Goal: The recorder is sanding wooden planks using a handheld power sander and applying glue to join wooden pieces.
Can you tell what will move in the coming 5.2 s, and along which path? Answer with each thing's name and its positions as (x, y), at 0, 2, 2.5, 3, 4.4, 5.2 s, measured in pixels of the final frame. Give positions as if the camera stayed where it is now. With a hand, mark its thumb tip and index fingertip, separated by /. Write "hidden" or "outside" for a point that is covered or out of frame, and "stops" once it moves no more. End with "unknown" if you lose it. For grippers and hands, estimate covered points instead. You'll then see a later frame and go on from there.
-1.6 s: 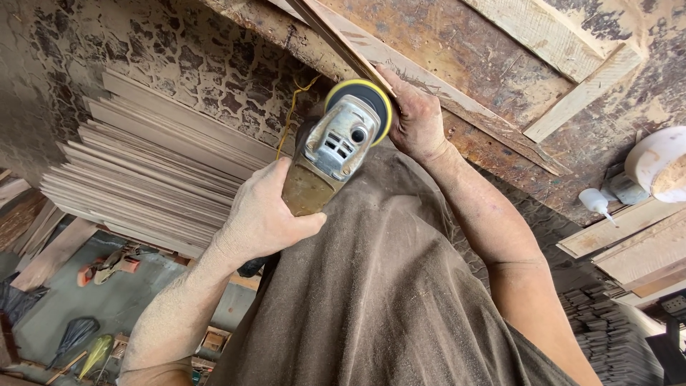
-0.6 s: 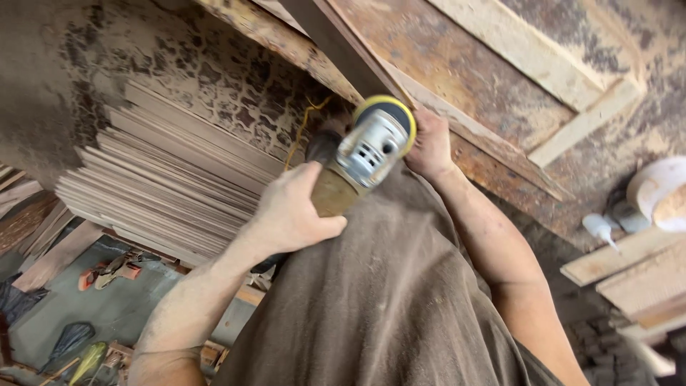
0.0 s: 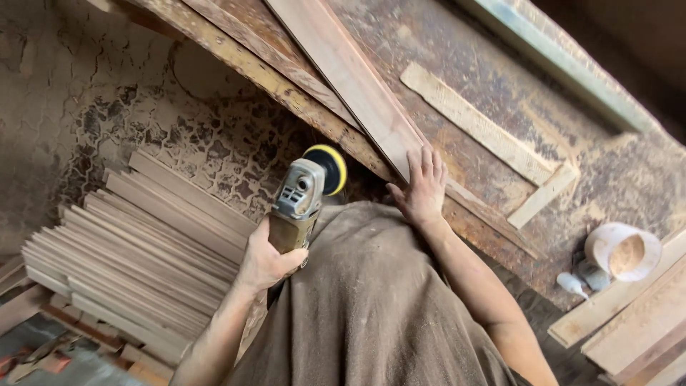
handheld power sander with yellow disc: (298, 202) hidden (253, 169) (307, 211) (290, 59) (384, 124)
pale grooved wooden plank: (643, 320) (643, 320) (665, 337) (647, 344) (410, 90) (410, 124)
right hand: (394, 184)/(411, 159) (539, 321)/(559, 337) (579, 344)/(610, 366) outside (417, 126)/(441, 96) (368, 134)/(375, 122)

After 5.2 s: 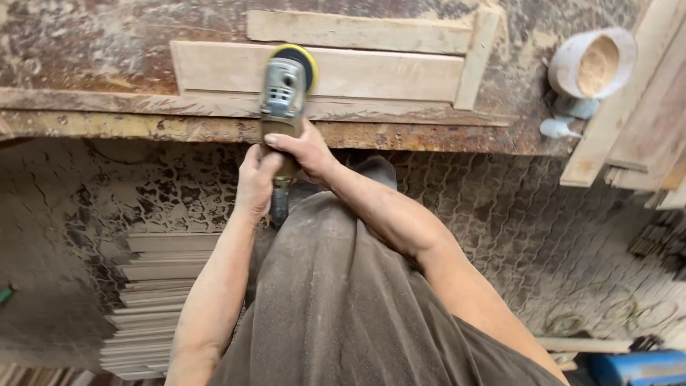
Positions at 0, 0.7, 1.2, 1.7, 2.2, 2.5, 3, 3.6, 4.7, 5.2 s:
handheld power sander with yellow disc: (282, 113) (393, 94) (458, 78) (309, 89) (159, 125) (221, 118) (421, 108) (362, 107) (384, 107) (386, 107)
left hand: (284, 157)/(278, 142) (382, 122)/(367, 125) (440, 106)/(422, 108) (298, 127)/(293, 128) (155, 156)/(178, 155) (212, 153)/(219, 152) (405, 132)/(390, 135) (347, 137)/(333, 135) (362, 127)/(349, 130) (367, 134)/(351, 131)
right hand: (272, 139)/(274, 116) (394, 110)/(385, 100) (451, 94)/(437, 88) (302, 115)/(293, 116) (153, 149)/(163, 133) (212, 141)/(214, 128) (416, 123)/(406, 112) (356, 126)/(341, 123) (373, 122)/(364, 111) (380, 125)/(363, 117)

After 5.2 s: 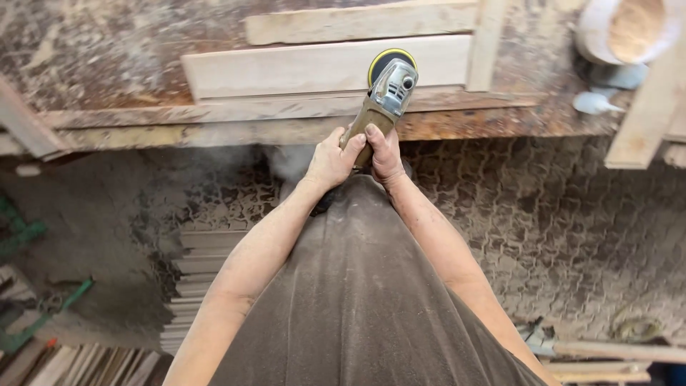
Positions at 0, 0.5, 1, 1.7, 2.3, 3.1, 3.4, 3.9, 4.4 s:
handheld power sander with yellow disc: (382, 107) (184, 155) (245, 139) (471, 146) (306, 118) (217, 126) (148, 108) (150, 103) (158, 155)
pale grooved wooden plank: (327, 68) (327, 68) (327, 68) (316, 75) (283, 61) outside (18, 124) stops
pale wooden plank with filler patches: (652, 107) (652, 107) (652, 107) (652, 107) (652, 107) (652, 107) (652, 107) (652, 107) outside
left hand: (364, 136)/(351, 134) (180, 188)/(189, 184) (236, 176)/(229, 170) (241, 70)/(193, 46) (189, 88)/(171, 75) outside (3, 131)/outside (183, 149)/(134, 95) (200, 165)/(151, 145)
right hand: (374, 127)/(360, 120) (174, 180)/(181, 160) (234, 166)/(239, 146) (453, 164)/(447, 137) (301, 130)/(291, 114) (208, 141)/(208, 124) (120, 128)/(140, 103) (259, 169)/(266, 139) (587, 120)/(633, 95)

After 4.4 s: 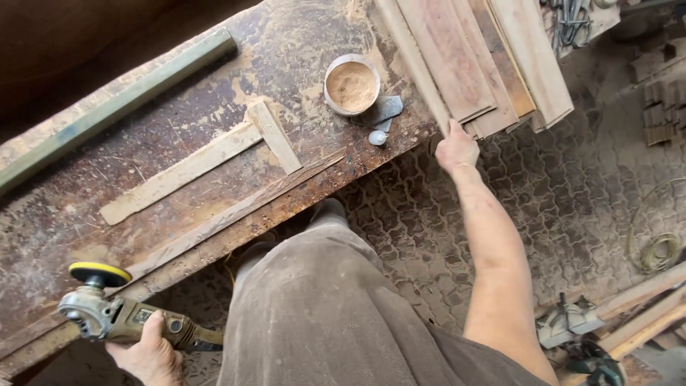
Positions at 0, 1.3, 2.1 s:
handheld power sander with yellow disc: (123, 318) (159, 327) (156, 275)
pale wooden plank with filler patches: (413, 62) (187, 193) (185, 196)
left hand: (158, 312)/(118, 313) (182, 325)/(161, 329) (170, 290)/(154, 291)
right hand: (447, 143)/(462, 115) (228, 212)/(214, 190) (205, 255)/(201, 238)

